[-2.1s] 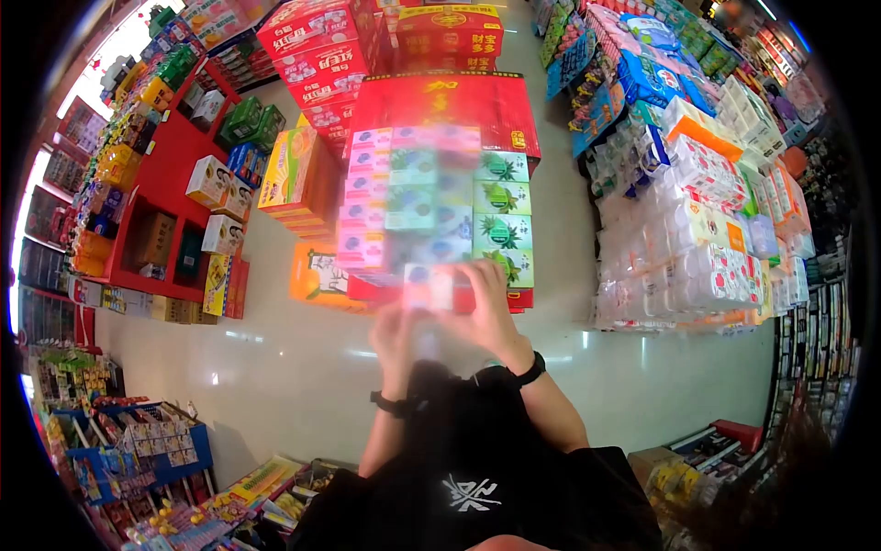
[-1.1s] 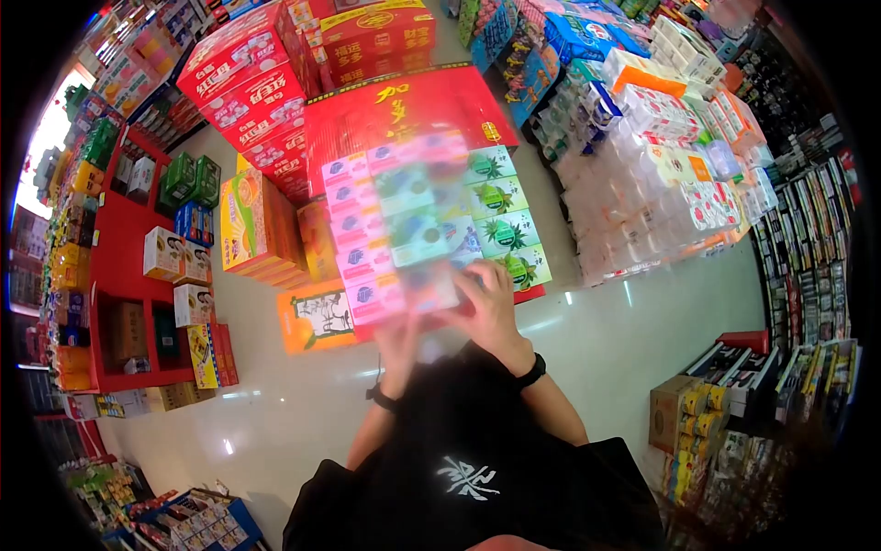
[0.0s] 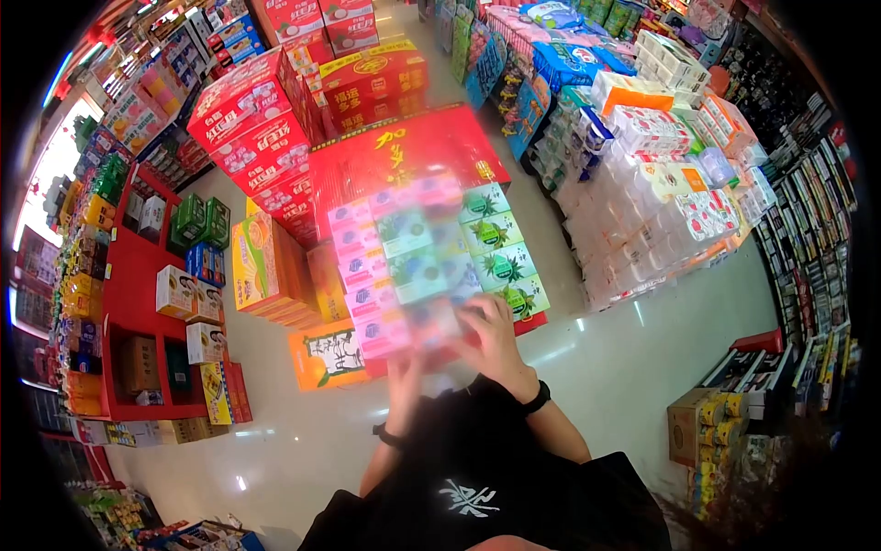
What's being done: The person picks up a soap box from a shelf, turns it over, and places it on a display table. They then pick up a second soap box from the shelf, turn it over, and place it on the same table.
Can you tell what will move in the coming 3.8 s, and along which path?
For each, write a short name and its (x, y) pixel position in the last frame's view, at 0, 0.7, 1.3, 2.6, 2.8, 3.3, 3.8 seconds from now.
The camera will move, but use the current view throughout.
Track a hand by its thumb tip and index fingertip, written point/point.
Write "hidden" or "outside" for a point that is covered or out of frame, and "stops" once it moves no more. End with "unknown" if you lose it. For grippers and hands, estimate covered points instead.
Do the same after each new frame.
pink and white soap box: (434, 324) (440, 337) (432, 316) (429, 306) stops
left hand: (414, 346)/(431, 353) (427, 354)/(440, 353) (430, 347)/(439, 330) (384, 350)/(354, 342) (385, 349)/(358, 344) (390, 366)/(361, 369) (576, 391)/(579, 380)
right hand: (449, 339)/(460, 312) (462, 353)/(472, 336) (456, 316)/(457, 291) (443, 312)/(445, 292) (442, 312)/(444, 290) (473, 338)/(480, 313) (595, 402)/(599, 397)

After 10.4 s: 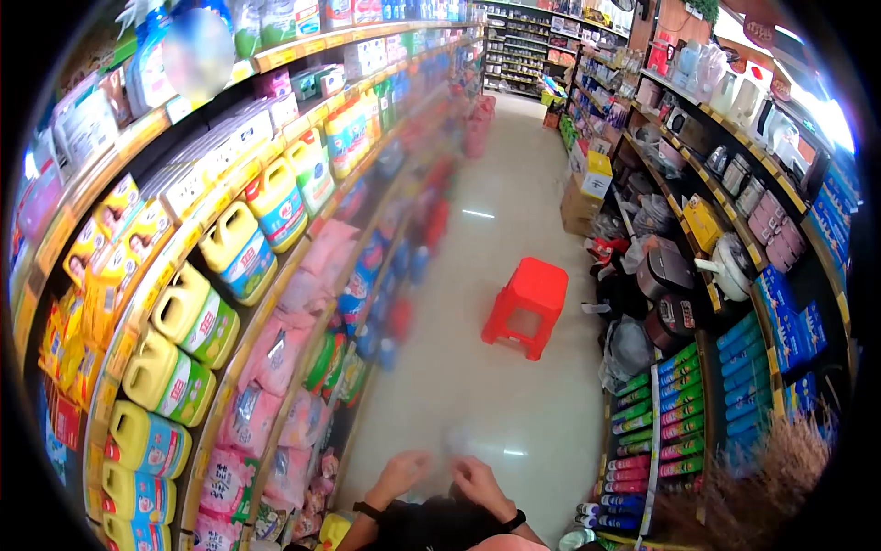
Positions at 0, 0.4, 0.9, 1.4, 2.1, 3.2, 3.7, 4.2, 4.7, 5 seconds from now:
pink and white soap box: hidden (337, 79) (337, 79) (337, 79) (337, 79) (376, 182) (398, 257) (439, 336) (464, 403) (445, 469)
left hand: (429, 464)/(429, 455) (476, 394)/(478, 383) (456, 308)/(453, 299) (365, 107)/(364, 103) (327, 88)/(317, 86) (383, 184)/(364, 190) (411, 246)/(389, 268) (457, 322)/(434, 353) (465, 385)/(460, 420) (448, 450)/(444, 489)
right hand: (453, 470)/(454, 458) (479, 371)/(479, 354) (468, 316)/(466, 307) (422, 178)/(416, 165) (353, 91)/(355, 73) (393, 190)/(366, 189) (413, 259)/(375, 264) (451, 328)/(413, 346) (472, 382)/(446, 421) (461, 447)/(434, 486)

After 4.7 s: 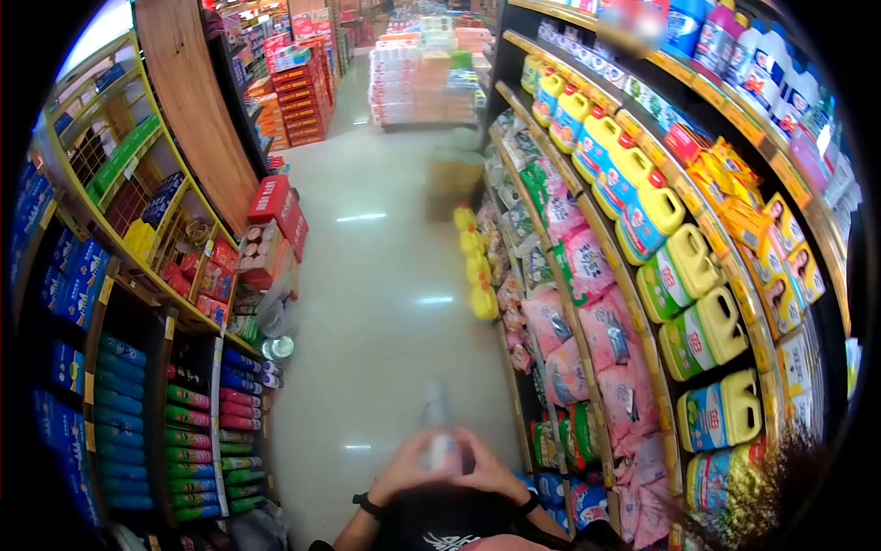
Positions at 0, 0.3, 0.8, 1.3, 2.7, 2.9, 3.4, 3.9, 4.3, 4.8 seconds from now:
pink and white soap box: (445, 453) (437, 384) (441, 292) (408, 236) (344, 130) (352, 118) (359, 108) (352, 90) (339, 84) (335, 80)
left hand: (450, 472)/(441, 436) (442, 401)/(429, 364) (439, 307)/(435, 282) (414, 242)/(409, 223) (344, 127)/(339, 128) (351, 116)/(347, 116) (357, 109)/(354, 108) (350, 90)/(348, 90) (339, 85)/(336, 86) (335, 79)/(331, 80)
right hand: (445, 478)/(455, 429) (431, 409)/(438, 364) (433, 303)/(454, 272) (403, 242)/(419, 228) (346, 132)/(351, 126) (353, 119)/(359, 114) (362, 105)/(365, 102) (355, 89)/(358, 87) (342, 81)/(344, 80) (337, 79)/(339, 78)

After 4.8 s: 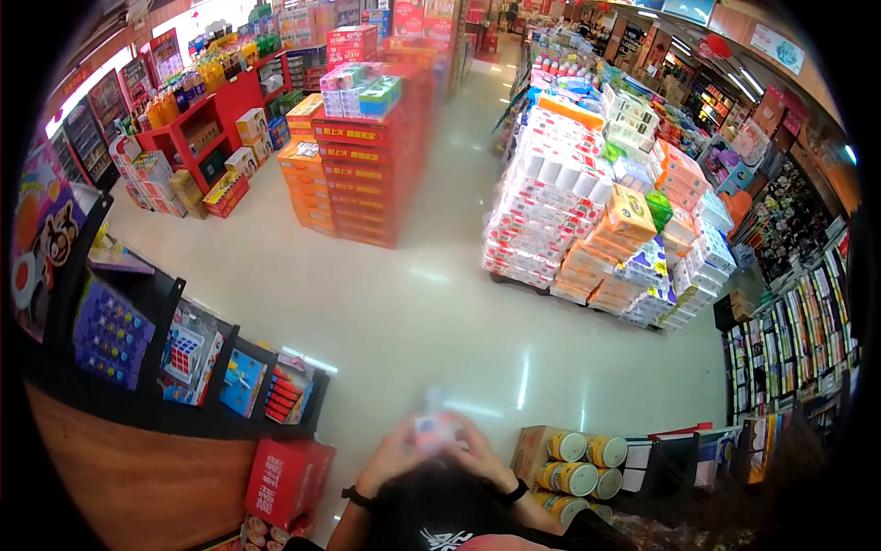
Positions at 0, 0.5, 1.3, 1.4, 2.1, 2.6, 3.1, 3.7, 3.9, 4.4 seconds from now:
pink and white soap box: (435, 431) (439, 317) (428, 232) (421, 217) (367, 163) (355, 143) (355, 110) (347, 76) stops
left hand: (436, 452)/(422, 414) (441, 338)/(426, 303) (422, 251)/(413, 229) (415, 233)/(406, 214) (364, 174)/(357, 162) (353, 149)/(347, 142) (352, 119)/(349, 111) (347, 101)/(339, 90) (342, 98)/(337, 88) (335, 91)/(321, 83)
right hand: (444, 443)/(449, 412) (453, 329)/(452, 304) (438, 242)/(442, 226) (431, 229)/(436, 214) (374, 176)/(379, 167) (363, 154)/(365, 149) (360, 118)/(363, 112) (352, 86)/(354, 78) stops

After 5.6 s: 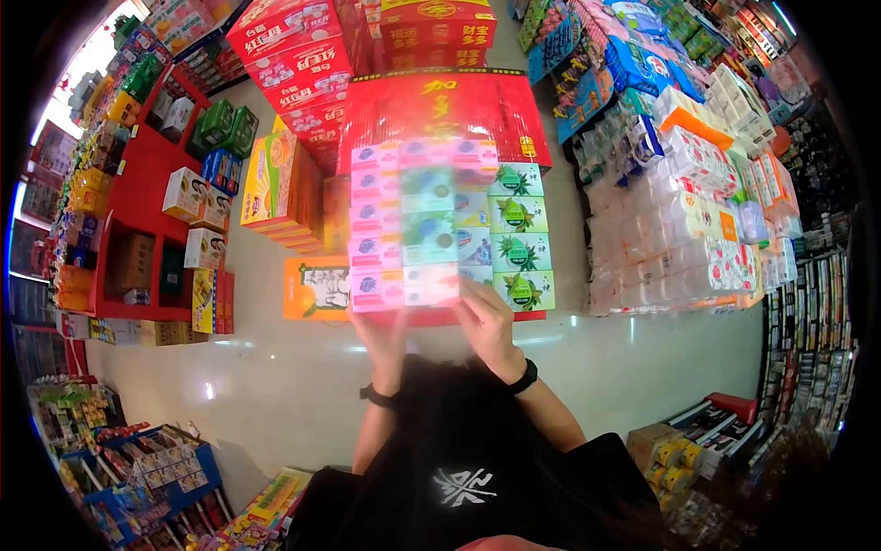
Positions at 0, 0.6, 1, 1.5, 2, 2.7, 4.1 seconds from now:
left hand: (405, 305)/(364, 289) (407, 305)/(357, 285) (409, 310)/(339, 285) (392, 346)/(393, 346) (480, 349)/(478, 351) (509, 362)/(507, 360) (619, 455)/(617, 453)
right hand: (455, 300)/(452, 286) (451, 305)/(455, 276) (452, 311)/(473, 273) (486, 354)/(491, 346) (521, 360)/(524, 353) (525, 358)/(525, 353) (618, 465)/(618, 467)

